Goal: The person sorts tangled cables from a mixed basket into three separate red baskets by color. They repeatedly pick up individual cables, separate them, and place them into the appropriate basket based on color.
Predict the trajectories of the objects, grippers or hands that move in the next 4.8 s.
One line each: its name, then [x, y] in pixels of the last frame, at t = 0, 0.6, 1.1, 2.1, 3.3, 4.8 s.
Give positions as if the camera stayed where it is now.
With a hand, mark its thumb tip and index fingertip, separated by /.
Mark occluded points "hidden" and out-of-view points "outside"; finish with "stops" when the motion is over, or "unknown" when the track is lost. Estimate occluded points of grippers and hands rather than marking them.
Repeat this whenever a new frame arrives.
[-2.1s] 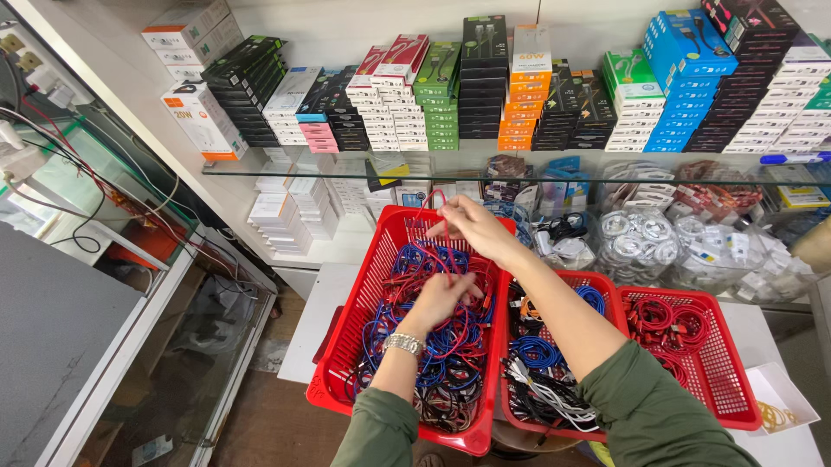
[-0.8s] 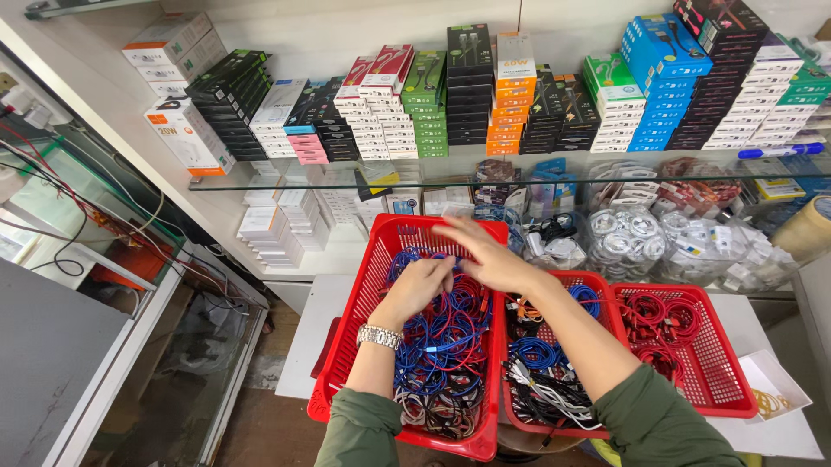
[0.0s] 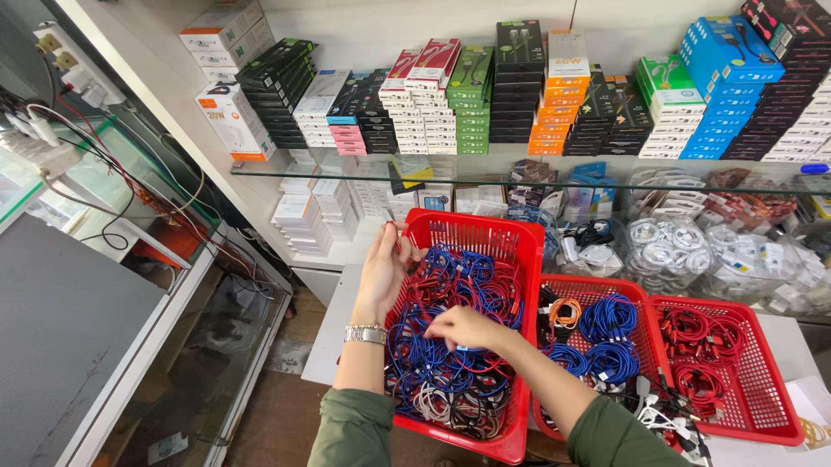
red braided cable: [400, 236] [457, 265] [441, 264] [467, 288] [446, 283] [456, 257]
left hand: [390, 229]/[405, 224] [443, 255]/[460, 267] [444, 262]/[447, 265] [472, 294]/[463, 306] [454, 269]/[452, 301] [466, 251]/[470, 251]
right hand: [430, 329]/[425, 337] [479, 246]/[473, 251] [464, 282]/[462, 291] [498, 275]/[494, 274] [516, 246]/[518, 245] [486, 318]/[475, 298]

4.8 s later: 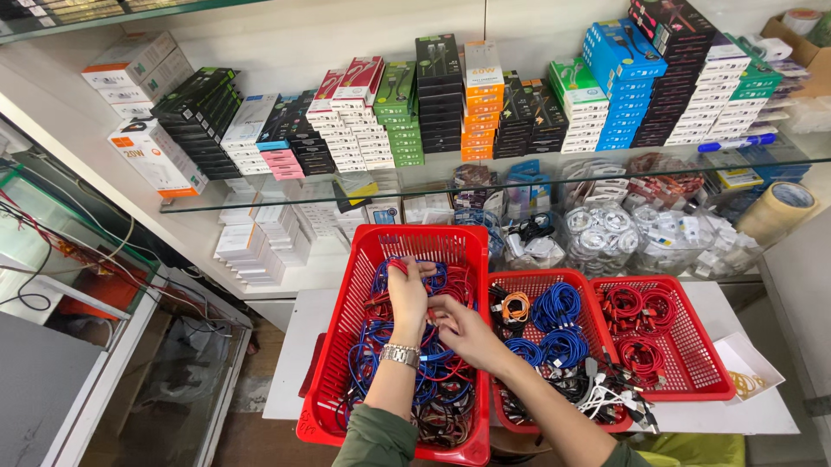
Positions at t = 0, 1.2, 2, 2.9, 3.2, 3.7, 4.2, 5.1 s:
red braided cable: [401, 270] [574, 285] [686, 341] hidden hidden hidden hidden hidden
red braided cable: hidden hidden hidden hidden hidden [401, 312] [396, 273] [339, 270]
left hand: [412, 262]/[417, 262] [569, 292]/[572, 281] [677, 352]/[679, 345] [577, 280]/[581, 279] [458, 281]/[464, 280] [397, 329]/[396, 323] [384, 296]/[364, 265] [331, 271]/[335, 269]
right hand: [436, 325]/[424, 307] [583, 281]/[580, 285] [703, 348]/[695, 330] [589, 277]/[583, 266] [483, 284]/[478, 278] [403, 317]/[403, 302] [398, 239]/[383, 222] [427, 246]/[417, 256]

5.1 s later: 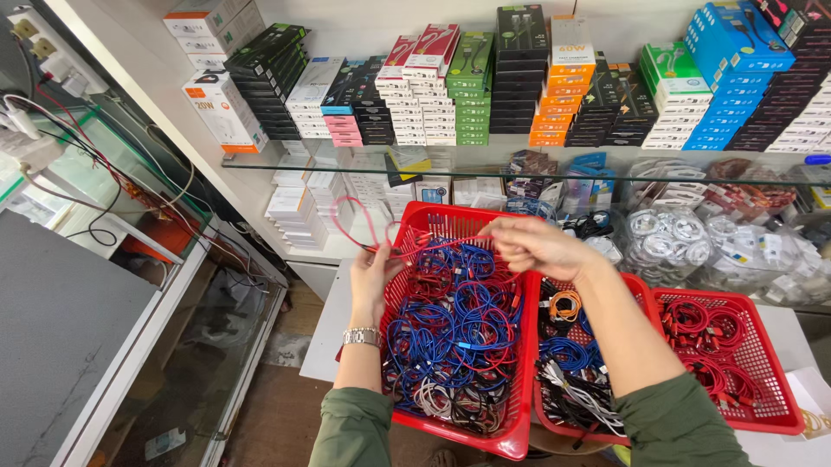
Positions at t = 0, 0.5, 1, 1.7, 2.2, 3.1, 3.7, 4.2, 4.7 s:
red braided cable: [396, 246] [468, 279] [496, 215] [484, 262] [490, 265] [464, 266] [442, 282] [441, 263] [426, 246]
left hand: [384, 246]/[388, 245] [439, 274]/[452, 270] [417, 287]/[421, 279] [409, 272]/[419, 262] [348, 275]/[363, 269] [448, 273]/[463, 287] [435, 262]/[446, 270] [442, 254]/[444, 266] [428, 238]/[439, 246]
right hand: [495, 232]/[482, 241] [525, 263]/[518, 277] [587, 179]/[578, 187] [597, 227]/[589, 235] [627, 253]/[639, 253] [493, 252]/[495, 252] [457, 299]/[452, 307] [466, 288]/[463, 292] [455, 303]/[445, 302]

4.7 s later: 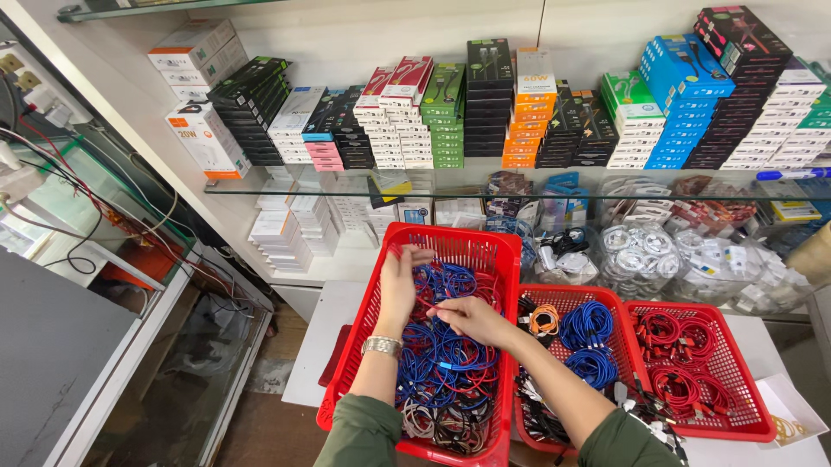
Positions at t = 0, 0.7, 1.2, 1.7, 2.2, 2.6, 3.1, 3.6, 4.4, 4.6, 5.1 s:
red braided cable: [410, 259] [418, 272] [416, 307] [412, 260] [449, 284] [477, 285] [518, 302] [604, 306] [736, 388] [726, 391] hidden
left hand: [412, 251]/[422, 259] [430, 276]/[422, 277] [416, 319]/[408, 336] [418, 236]/[419, 246] [441, 250]/[453, 262] [471, 268]/[477, 287] [524, 277]/[522, 308] [593, 317]/[591, 302] [713, 372]/[720, 358] [708, 388]/[721, 368] [688, 341]/[697, 331]
right hand: [438, 314]/[429, 315] [455, 320]/[453, 324] [510, 248]/[499, 253] [446, 315]/[442, 327] [453, 305]/[442, 306] [475, 288]/[486, 283] [523, 305]/[514, 298] [605, 311]/[616, 308] [753, 400]/[774, 392] [741, 404]/[759, 400] [700, 345]/[709, 341]

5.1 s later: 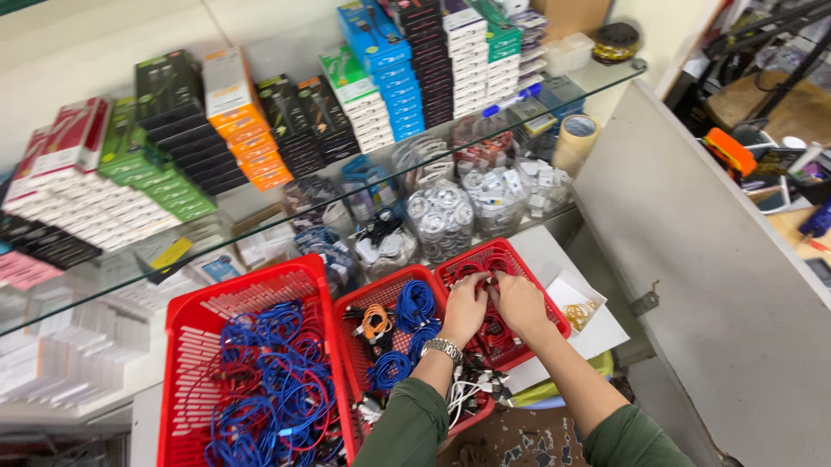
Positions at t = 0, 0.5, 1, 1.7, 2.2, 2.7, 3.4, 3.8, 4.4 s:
blue braided cable: hidden hidden hidden [180, 326] [214, 310] [242, 329] [279, 321] [225, 341] [188, 359]
left hand: [482, 289]/[487, 276] [304, 329]/[310, 317] [221, 388]/[228, 374] [156, 331]/[187, 331] [221, 374]/[236, 361] [201, 382]/[214, 389] [206, 388]/[222, 379] [184, 382]/[192, 395] [147, 407]/[167, 425]
right hand: [491, 288]/[497, 280] [324, 326]/[328, 318] [256, 352]/[256, 349] [222, 400]/[229, 402] [223, 273]/[210, 290] [243, 346]/[246, 356] [321, 285]/[324, 288] [254, 314]/[262, 321] [241, 274]/[247, 273]

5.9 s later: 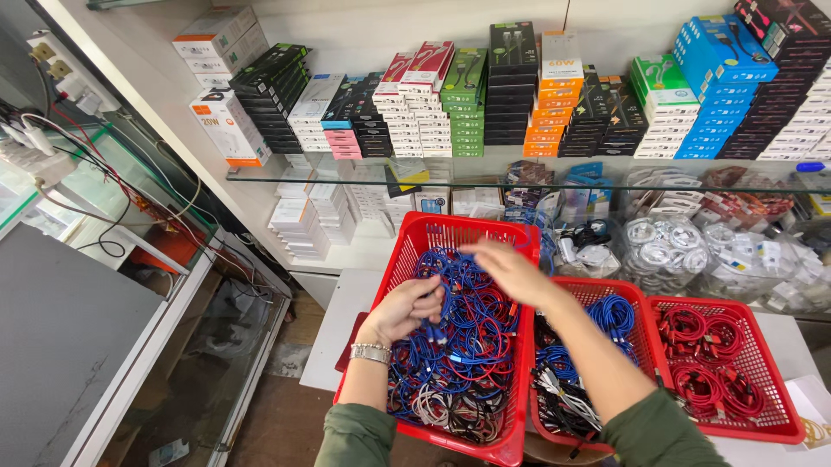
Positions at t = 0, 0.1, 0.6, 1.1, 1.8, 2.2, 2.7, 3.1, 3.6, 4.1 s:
blue braided cable: [441, 285] [438, 273] [445, 298] [386, 239] [417, 254] [416, 233] [456, 288] [434, 224] [469, 290] [453, 253]
left hand: [433, 277]/[434, 298] [416, 250]/[430, 265] [440, 290]/[441, 325] [406, 240]/[402, 240] [391, 259]/[382, 270] [394, 223]/[405, 226] [443, 289]/[414, 318] [415, 211]/[425, 204] [477, 288]/[471, 312] [461, 242]/[461, 254]
right hand: [479, 259]/[465, 249] [450, 280]/[443, 284] [486, 256]/[485, 260] [468, 302]/[457, 308] [582, 217]/[581, 215] [543, 258]/[547, 256] [548, 256]/[549, 255] [493, 300]/[501, 304] [533, 241]/[532, 239] [478, 278]/[471, 273]

